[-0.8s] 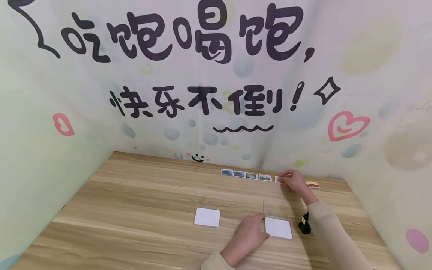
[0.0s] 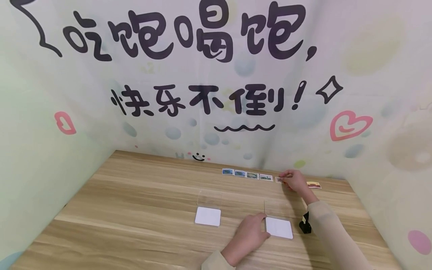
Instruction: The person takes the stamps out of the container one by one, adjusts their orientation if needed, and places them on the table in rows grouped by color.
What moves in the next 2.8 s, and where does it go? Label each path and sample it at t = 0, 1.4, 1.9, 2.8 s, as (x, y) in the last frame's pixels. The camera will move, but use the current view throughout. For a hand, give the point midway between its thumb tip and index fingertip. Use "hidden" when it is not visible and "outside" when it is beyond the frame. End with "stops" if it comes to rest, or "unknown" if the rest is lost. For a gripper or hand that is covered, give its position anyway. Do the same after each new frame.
small reddish-brown postage stamp: (280, 180) (286, 179) (290, 181) (290, 187)
left hand: (267, 225) (267, 226) (267, 225) (232, 201)
right hand: (280, 178) (283, 179) (284, 182) (285, 190)

